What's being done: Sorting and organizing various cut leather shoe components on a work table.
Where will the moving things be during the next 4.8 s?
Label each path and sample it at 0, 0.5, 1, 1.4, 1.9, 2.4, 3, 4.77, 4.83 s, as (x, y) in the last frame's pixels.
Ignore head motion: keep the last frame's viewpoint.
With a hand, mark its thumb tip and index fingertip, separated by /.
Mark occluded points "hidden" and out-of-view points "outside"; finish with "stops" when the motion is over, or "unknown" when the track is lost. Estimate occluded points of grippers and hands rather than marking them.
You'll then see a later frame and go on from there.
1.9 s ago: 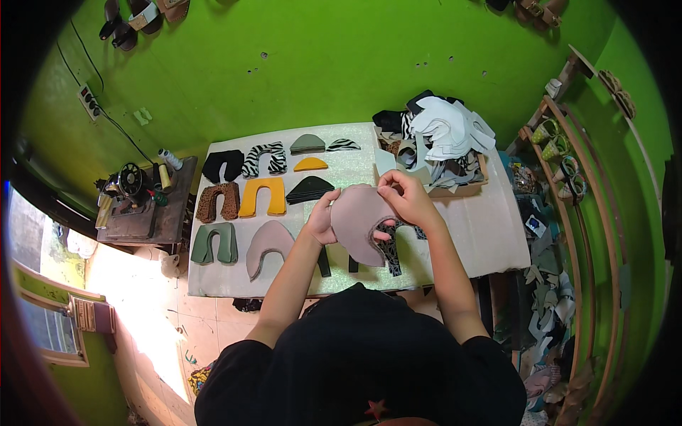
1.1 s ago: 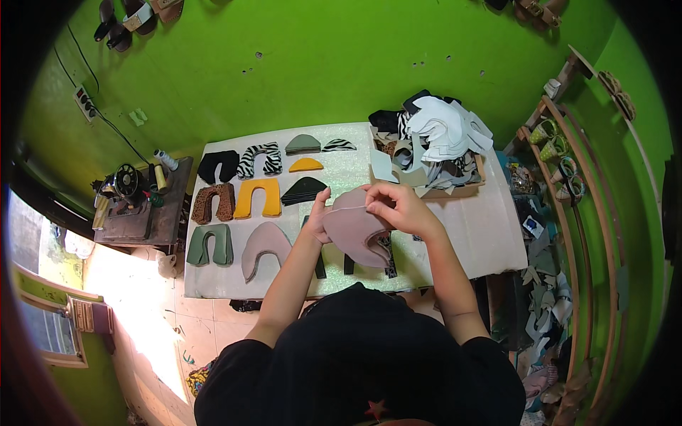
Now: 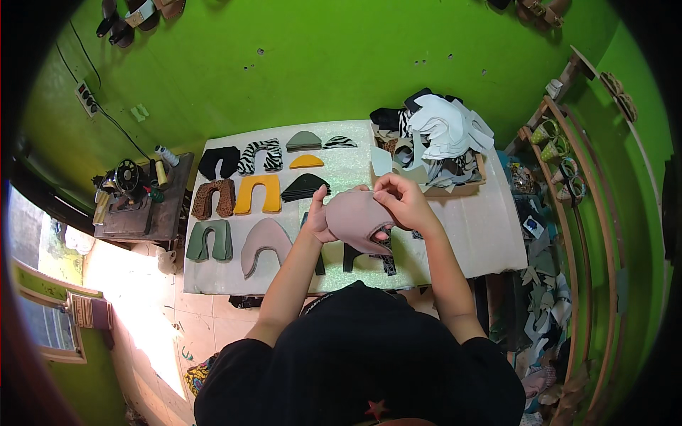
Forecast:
dusty pink arch-shaped leather pieces: (355, 213) (340, 219) (292, 220) (266, 233) stops
left hand: (317, 184)/(364, 187) (318, 201)/(357, 197) (274, 241)/(291, 236) (250, 247)/(250, 237) (252, 250)/(249, 238) (262, 251)/(253, 237) (363, 217)/(358, 195) (460, 131)/(450, 122) (454, 127)/(446, 123)
right hand: (376, 195)/(377, 194) (367, 197)/(371, 196) (313, 212)/(315, 217) (286, 237)/(289, 232) (288, 243)/(292, 235) (291, 255)/(294, 239) (381, 214)/(382, 204) (493, 123)/(480, 125) (487, 126)/(475, 129)

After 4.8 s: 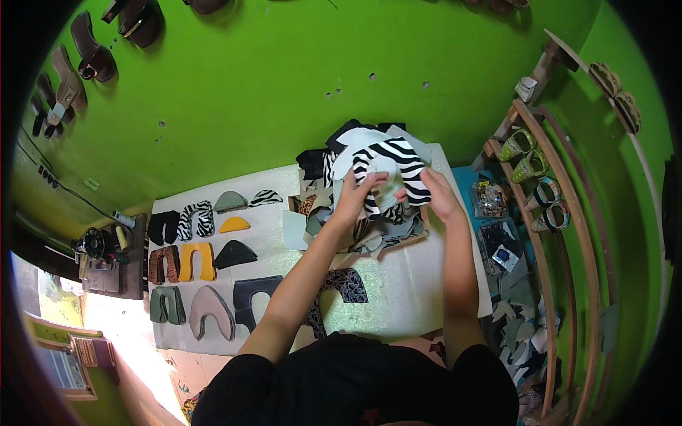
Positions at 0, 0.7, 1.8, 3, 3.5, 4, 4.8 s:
zebra-print U-shaped piece: (392, 152) (366, 182) (362, 185) (341, 201) (309, 222) (238, 249) (211, 226)
off-white notched leather piece: hidden (417, 176) (430, 166) (426, 181) stops
left hand: (377, 177)/(371, 168) (344, 202)/(345, 196) (340, 205)/(343, 199) (310, 211)/(330, 207) (294, 232)/(300, 226) (224, 255)/(232, 252) (204, 243)/(202, 234)
right hand: (424, 167)/(408, 173) (414, 192)/(421, 167) (451, 154)/(454, 150) (369, 214)/(378, 210) (344, 233)/(351, 218) (268, 263)/(268, 253) (233, 228)/(238, 223)

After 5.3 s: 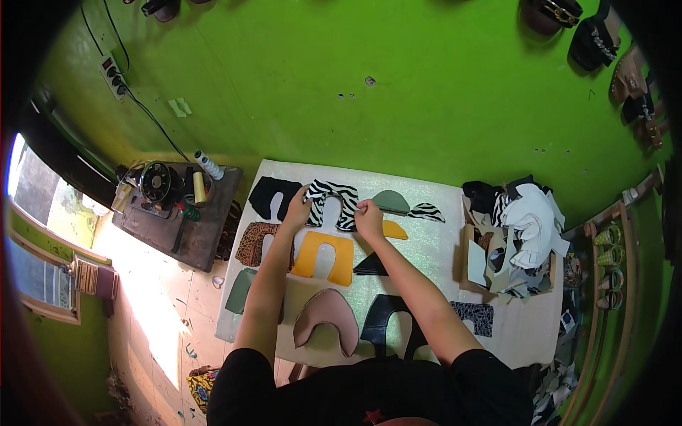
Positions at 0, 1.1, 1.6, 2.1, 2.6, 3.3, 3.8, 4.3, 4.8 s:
dusty pink arch-shaped leather pieces: hidden hidden hidden hidden (533, 215) (533, 215) (531, 216) (537, 219) (515, 247)
left hand: (310, 199)/(310, 186) (340, 230)/(338, 213) (437, 292)/(444, 277) (499, 303)/(507, 289) (520, 278)/(527, 249) (516, 276)/(524, 251) (513, 279)/(525, 252) (531, 257)/(525, 248) (509, 233)/(522, 245)
right hand: (357, 210)/(359, 207) (368, 265)/(370, 250) (449, 305)/(451, 299) (516, 298)/(520, 294) (535, 252)/(541, 240) (530, 250)/(532, 246) (534, 243)/(535, 239) (553, 239)/(553, 235) (521, 296)/(526, 292)

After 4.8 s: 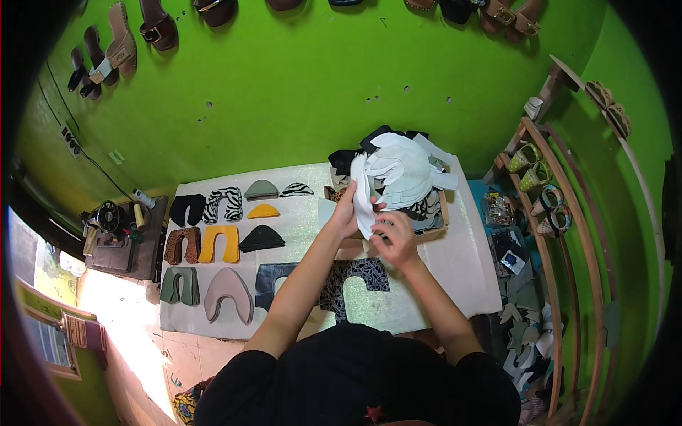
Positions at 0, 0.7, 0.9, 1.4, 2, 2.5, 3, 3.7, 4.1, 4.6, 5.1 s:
dusty pink arch-shaped leather pieces: (361, 190) (332, 227) (327, 229) (292, 260) (284, 275) (281, 268) (279, 259) (282, 267) stops
left hand: (351, 179)/(371, 186) (321, 223)/(346, 245) (290, 226)/(332, 240) (262, 242)/(310, 246) (273, 245)/(305, 253) (272, 251)/(298, 254) (268, 243)/(292, 244) (270, 243)/(296, 241) (269, 246)/(296, 249) (275, 247)/(299, 249) unknown
right hand: (376, 233)/(378, 226) (352, 222)/(351, 213) (338, 223)/(339, 211) (302, 246)/(307, 227) (291, 259)/(296, 250) (292, 253)/(298, 250) (287, 259)/(292, 256) (282, 253)/(288, 251) (294, 244)/(298, 243) stops

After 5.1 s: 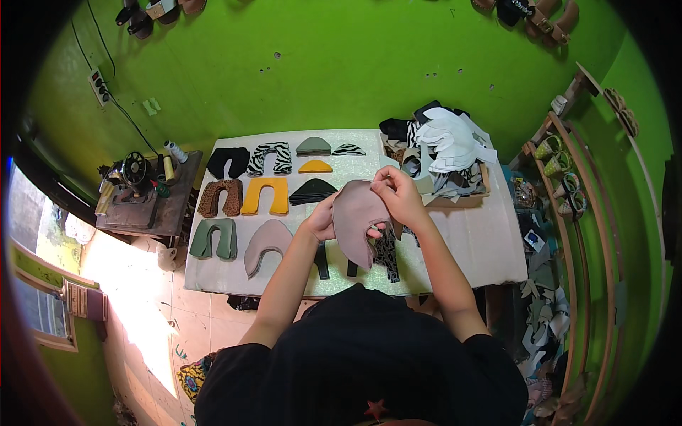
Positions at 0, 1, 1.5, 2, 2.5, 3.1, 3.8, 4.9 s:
dusty pink arch-shaped leather pieces: (357, 208) (359, 211) (328, 218) (280, 230) (271, 236) stops
right hand: (374, 184)/(376, 184) (378, 191)/(378, 195) (341, 220)/(344, 213) (302, 236)/(302, 226) (295, 246)/(298, 236) (296, 259)/(297, 248) (340, 242)/(339, 236) (420, 169)/(425, 154)

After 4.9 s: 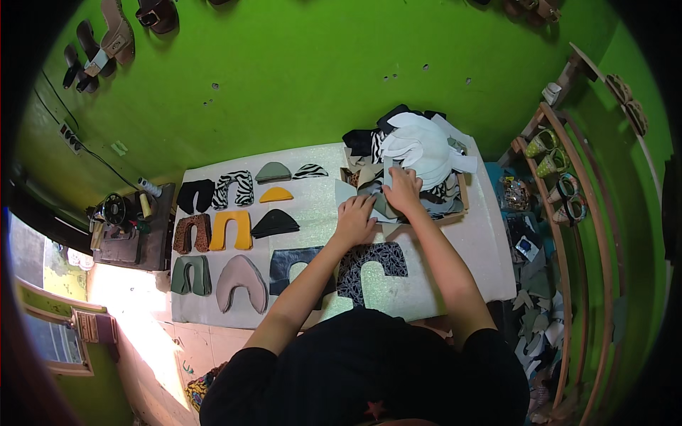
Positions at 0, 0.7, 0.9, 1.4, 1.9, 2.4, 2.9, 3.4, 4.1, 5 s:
light grey U-shaped leather piece: (387, 174) (387, 174) (387, 174) (394, 189) (404, 180) (379, 177) (370, 180) (353, 196) (342, 222) (281, 246)
light grey U-shaped leather piece: hidden hidden hidden hidden hidden hidden hidden (447, 181) (420, 154) (359, 213)
left hand: (374, 221)/(373, 197) (375, 198)/(379, 177) (382, 206)/(384, 190) (396, 208)/(396, 187) (400, 179)/(399, 175) (371, 181)/(371, 180) (362, 190)/(363, 181) (356, 193)/(361, 191) (348, 202)/(358, 198) (293, 220)/(313, 213)
right hand: (387, 186)/(391, 169) (432, 203)/(435, 194) (437, 192)/(441, 188) (444, 174)/(447, 172) (457, 166)/(452, 165) (442, 190)/(444, 183) (448, 191)/(449, 191) (461, 176)/(462, 176) (456, 162)/(461, 164) (382, 212)/(392, 216)

